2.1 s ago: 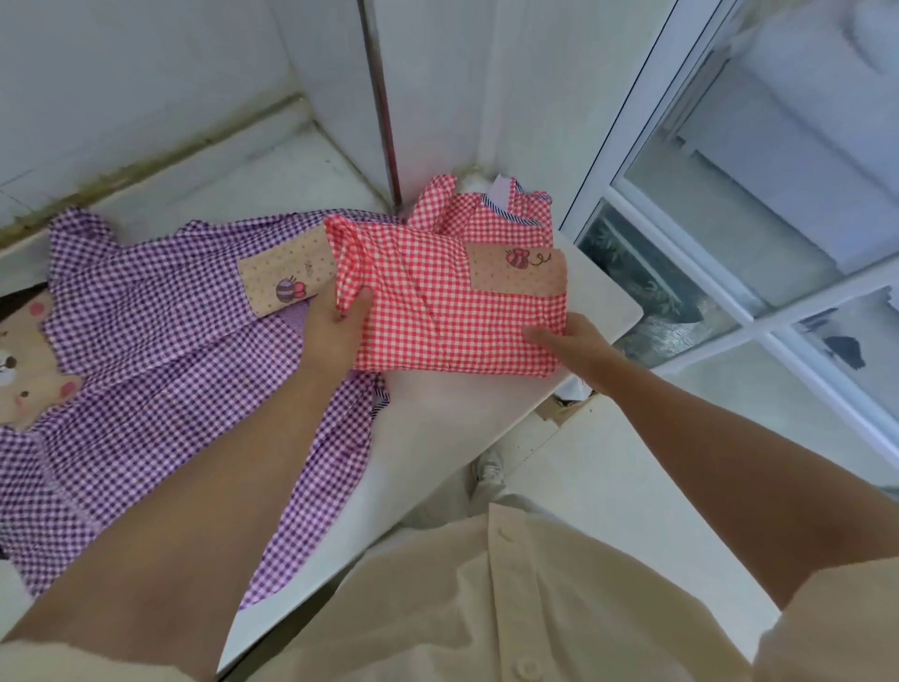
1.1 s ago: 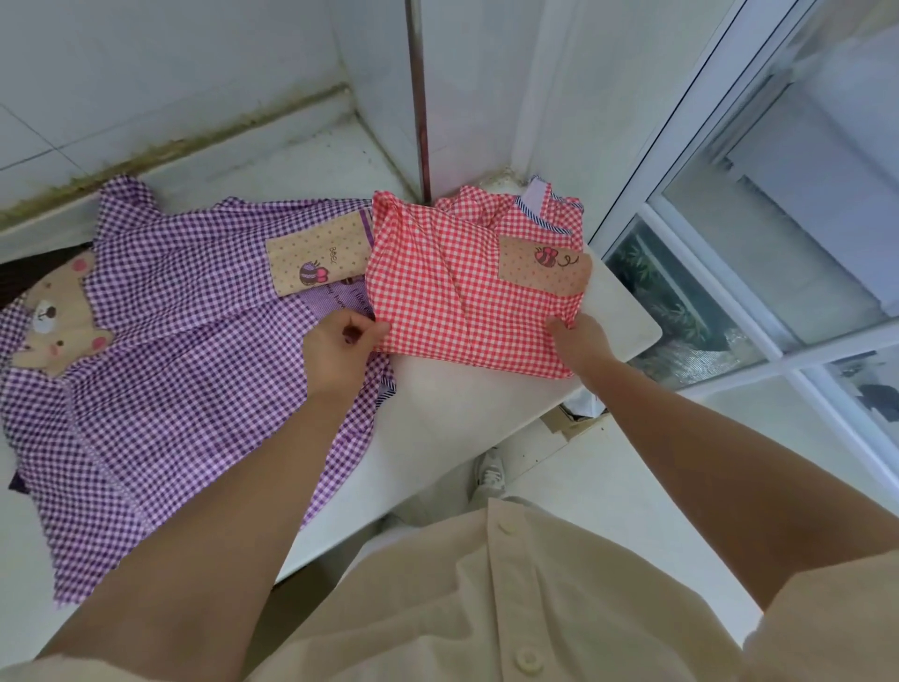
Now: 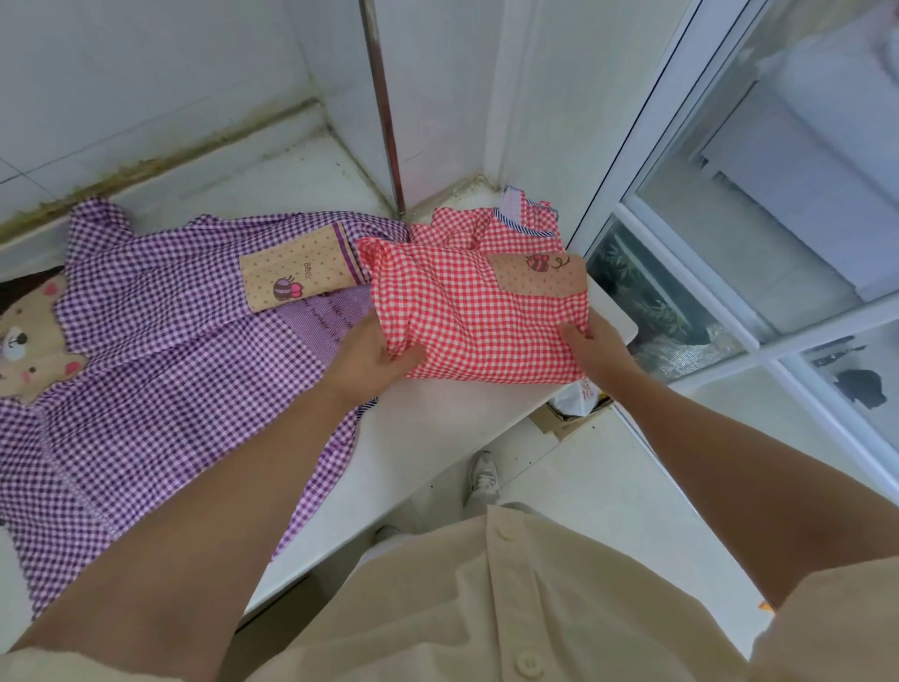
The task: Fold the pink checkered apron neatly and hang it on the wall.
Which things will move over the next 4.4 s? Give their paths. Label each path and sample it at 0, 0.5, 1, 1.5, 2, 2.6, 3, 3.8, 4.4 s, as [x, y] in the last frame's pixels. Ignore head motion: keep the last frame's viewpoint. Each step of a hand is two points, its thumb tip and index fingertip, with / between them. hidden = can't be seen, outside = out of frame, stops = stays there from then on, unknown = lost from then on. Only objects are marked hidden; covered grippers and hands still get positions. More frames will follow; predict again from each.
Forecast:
pink checkered apron: [478, 301] [451, 323] [462, 373] [530, 317] [513, 315] [494, 301] [486, 306] [468, 321] [471, 312]
left hand: [429, 346]/[418, 327] [415, 388]/[407, 360] [426, 453]/[411, 423] [526, 382]/[481, 386] [471, 363]/[442, 373] [434, 348]/[415, 349] [396, 371]/[400, 383] [320, 325]/[327, 340] [456, 303]/[430, 285]
right hand: [560, 317]/[554, 317] [533, 315]/[526, 316] [554, 348]/[549, 335] [617, 276]/[606, 281] [588, 260]/[571, 267] [565, 234]/[548, 238] [550, 239]/[546, 251] [475, 257]/[463, 225] [460, 291]/[440, 260]

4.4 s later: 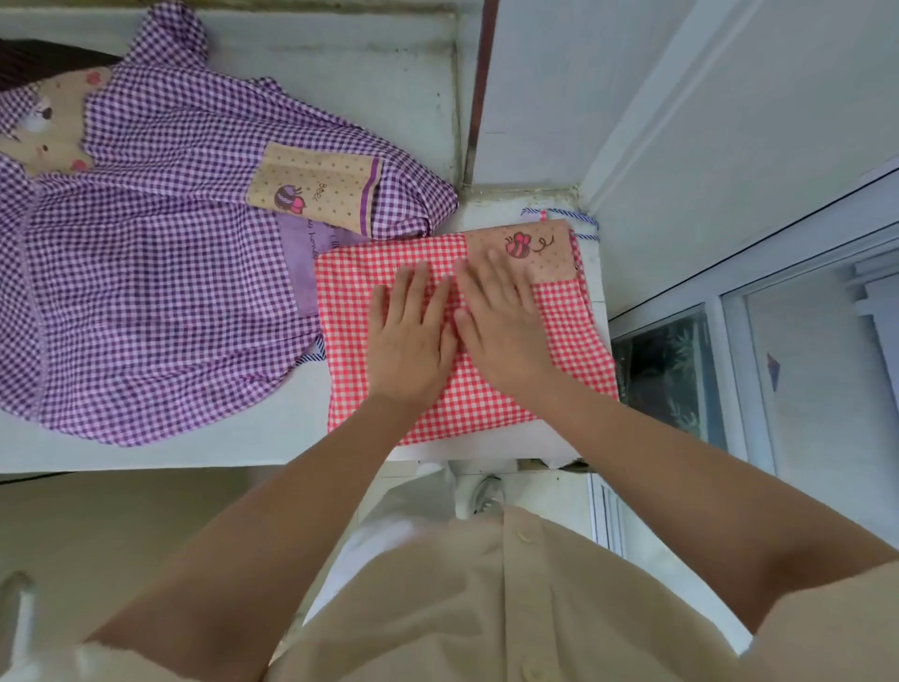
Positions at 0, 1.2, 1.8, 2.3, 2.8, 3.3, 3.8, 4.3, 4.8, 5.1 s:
pink checkered apron: [461, 332] [470, 344] [472, 335] [459, 309] [465, 294] [455, 309] [465, 315] stops
left hand: [447, 316]/[439, 279] [484, 457]/[478, 380] [431, 375]/[428, 379] [322, 302]/[368, 301] [353, 311]/[356, 314] [336, 336]/[315, 315] [488, 316]/[478, 267] [414, 312]/[401, 267] [412, 314]/[390, 273] [473, 294]/[452, 258]
right hand: [462, 305]/[465, 260] [533, 361]/[519, 321] [571, 384]/[565, 355] [574, 288]/[573, 312] [592, 273]/[590, 297] [576, 278]/[581, 293] [537, 270]/[551, 219] [545, 275]/[563, 239] [497, 304]/[506, 262] [498, 303]/[507, 264]

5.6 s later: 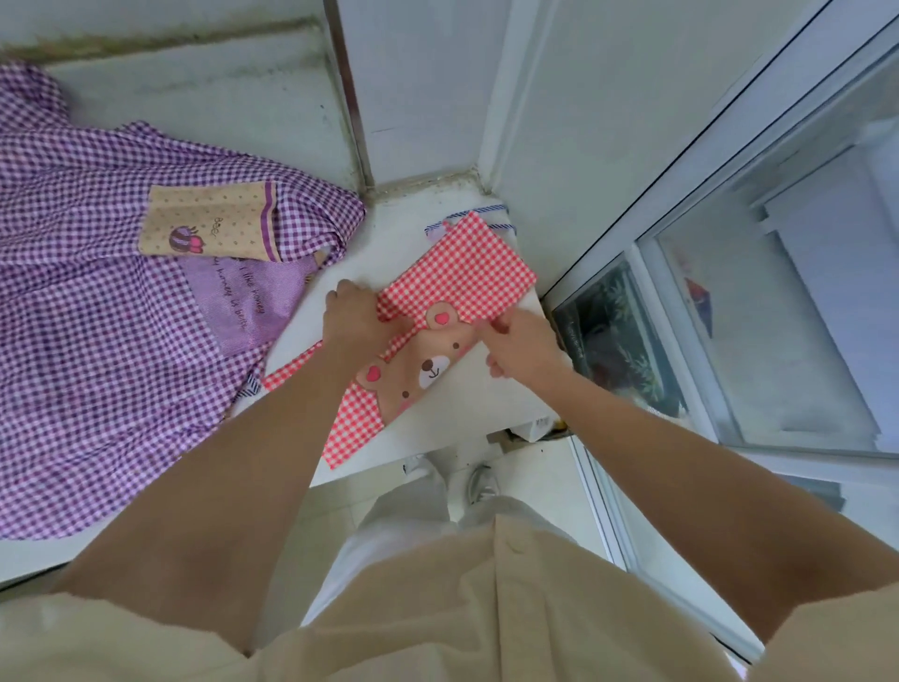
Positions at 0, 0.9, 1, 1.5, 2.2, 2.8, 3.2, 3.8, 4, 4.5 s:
pink checkered apron: [412, 337] [393, 139] [401, 153] [438, 324] [425, 328] [424, 321] [420, 321] [419, 320] [418, 320] [423, 314]
left hand: [408, 312]/[371, 305] [385, 230]/[380, 195] [408, 251]/[402, 206] [453, 402]/[431, 355] [441, 347]/[407, 330] [418, 318]/[388, 307] [399, 311]/[364, 308] [375, 290]/[334, 277] [456, 371]/[433, 335] [434, 379]/[417, 326]
right hand: [479, 319]/[488, 338] [439, 223]/[438, 196] [444, 244]/[448, 221] [446, 382]/[449, 355] [445, 336]/[443, 351] [445, 302]/[435, 314] [439, 289]/[462, 326] [434, 308]/[446, 255] [433, 302]/[445, 257] [457, 364]/[443, 315]

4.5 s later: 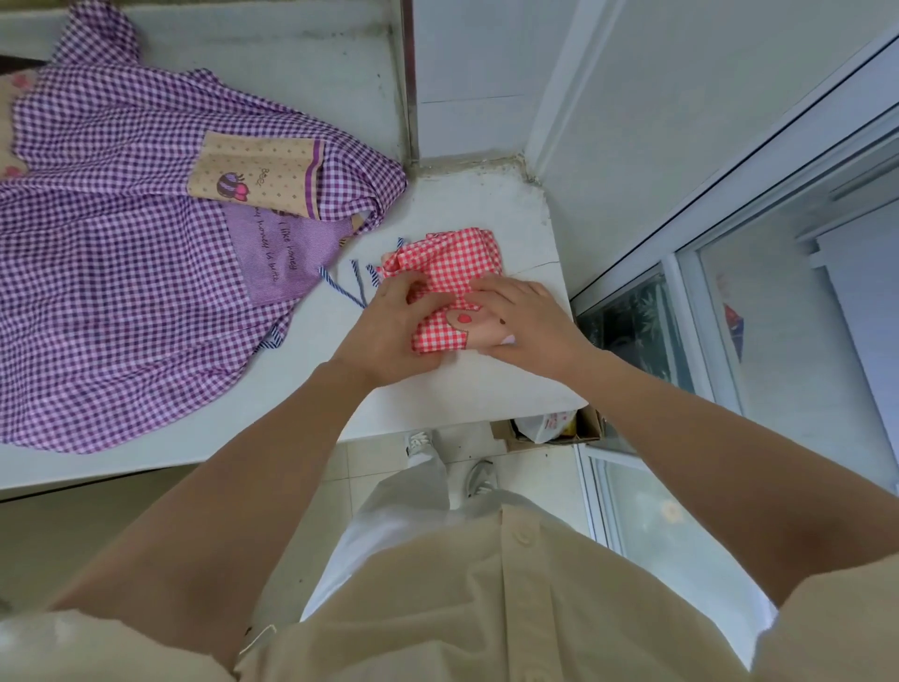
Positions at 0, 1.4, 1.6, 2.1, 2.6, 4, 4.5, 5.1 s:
pink checkered apron: [449, 291] [436, 295] [431, 308] [445, 351] [437, 416] [292, 566] [330, 558] [386, 469]
left hand: [452, 356]/[441, 302] [417, 259]/[381, 264] [414, 276]/[365, 279] [472, 337]/[461, 351] [459, 415]/[465, 400] [294, 643]/[329, 529] [317, 589]/[339, 507] [333, 517]/[345, 539]
right hand: [476, 346]/[469, 296] [426, 288]/[462, 294] [434, 295]/[457, 328] [467, 341]/[460, 358] [452, 426]/[445, 424] [356, 535]/[351, 565] [322, 573]/[328, 557] [385, 471]/[381, 483]

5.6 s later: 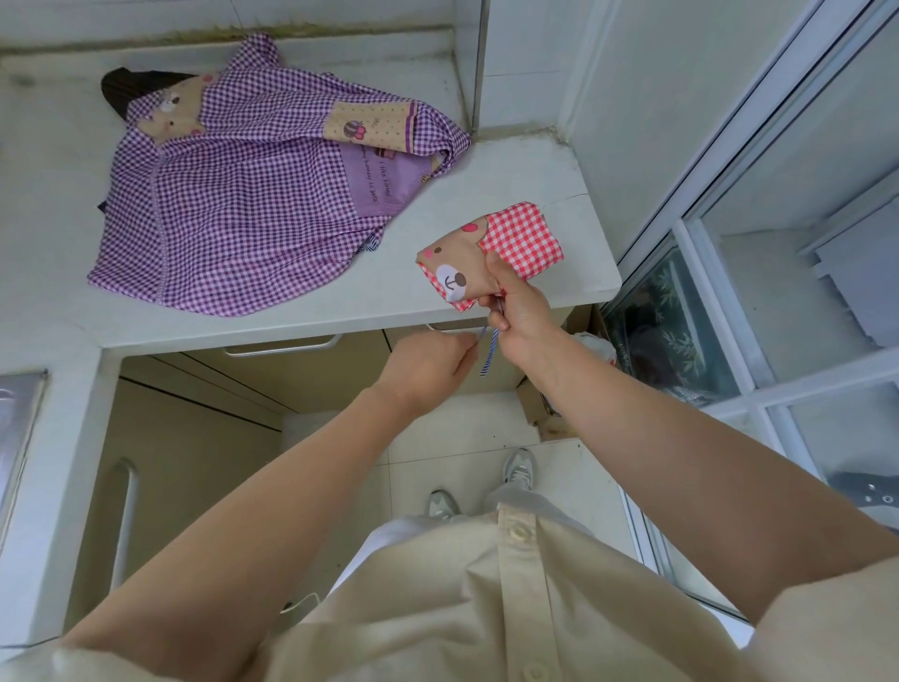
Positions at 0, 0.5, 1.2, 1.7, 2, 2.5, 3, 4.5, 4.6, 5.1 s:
pink checkered apron: [489, 255] [475, 270] [453, 267] [443, 264] [480, 389] [450, 304] [436, 304] [408, 295] [406, 295] [394, 290]
left hand: [470, 339]/[460, 350] [430, 256]/[420, 277] [405, 266]/[404, 276] [410, 265]/[418, 274] [480, 343]/[476, 366] [415, 272]/[416, 291] [406, 278]/[403, 295] [373, 272]/[369, 287] [367, 271]/[366, 288] [354, 275]/[357, 292]
right hand: [488, 258]/[489, 272] [471, 279]/[477, 291] [464, 271]/[464, 286] [452, 332]/[453, 339] [488, 359]/[488, 367] [458, 289]/[456, 305] [443, 311]/[438, 329] [454, 245]/[444, 250] [445, 261]/[431, 276] [399, 295]/[414, 310]

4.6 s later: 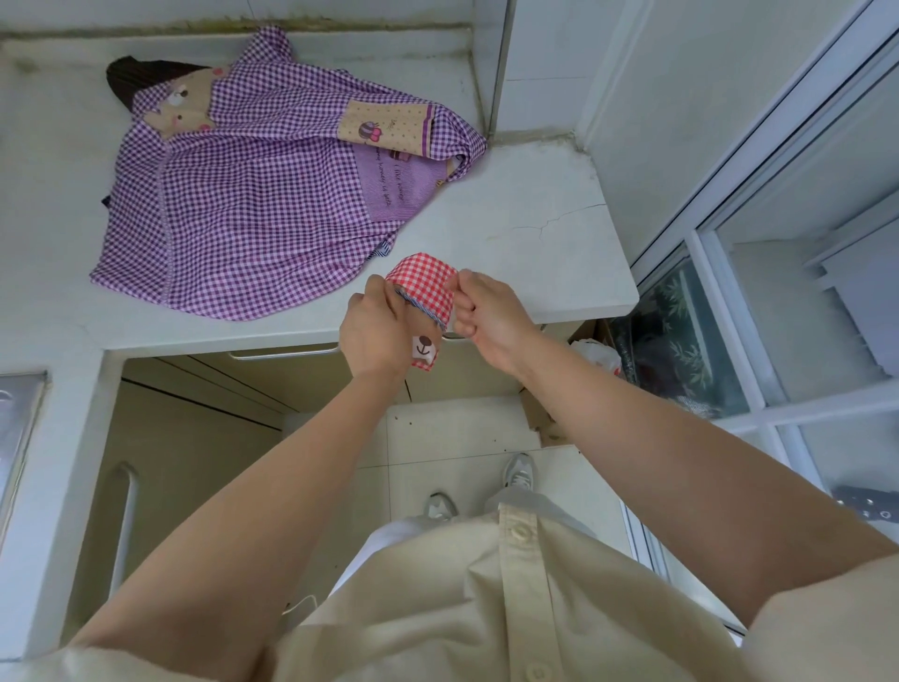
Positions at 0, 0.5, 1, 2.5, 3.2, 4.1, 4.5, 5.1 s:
pink checkered apron: [421, 308] [409, 303] [439, 257] [466, 196] [470, 200] [462, 200] stops
left hand: [382, 282]/[380, 298] [369, 286]/[371, 303] [393, 258]/[404, 279] [447, 159]/[454, 171] [464, 194]/[467, 182] [467, 187]/[465, 185] [471, 183]/[469, 191] [465, 177]/[465, 185]
right hand: [463, 274]/[449, 290] [415, 307]/[430, 324] [444, 262]/[452, 268] [468, 197]/[480, 175] [474, 181]/[476, 185] [500, 193]/[501, 202] [465, 153]/[467, 170] [472, 192]/[468, 193]

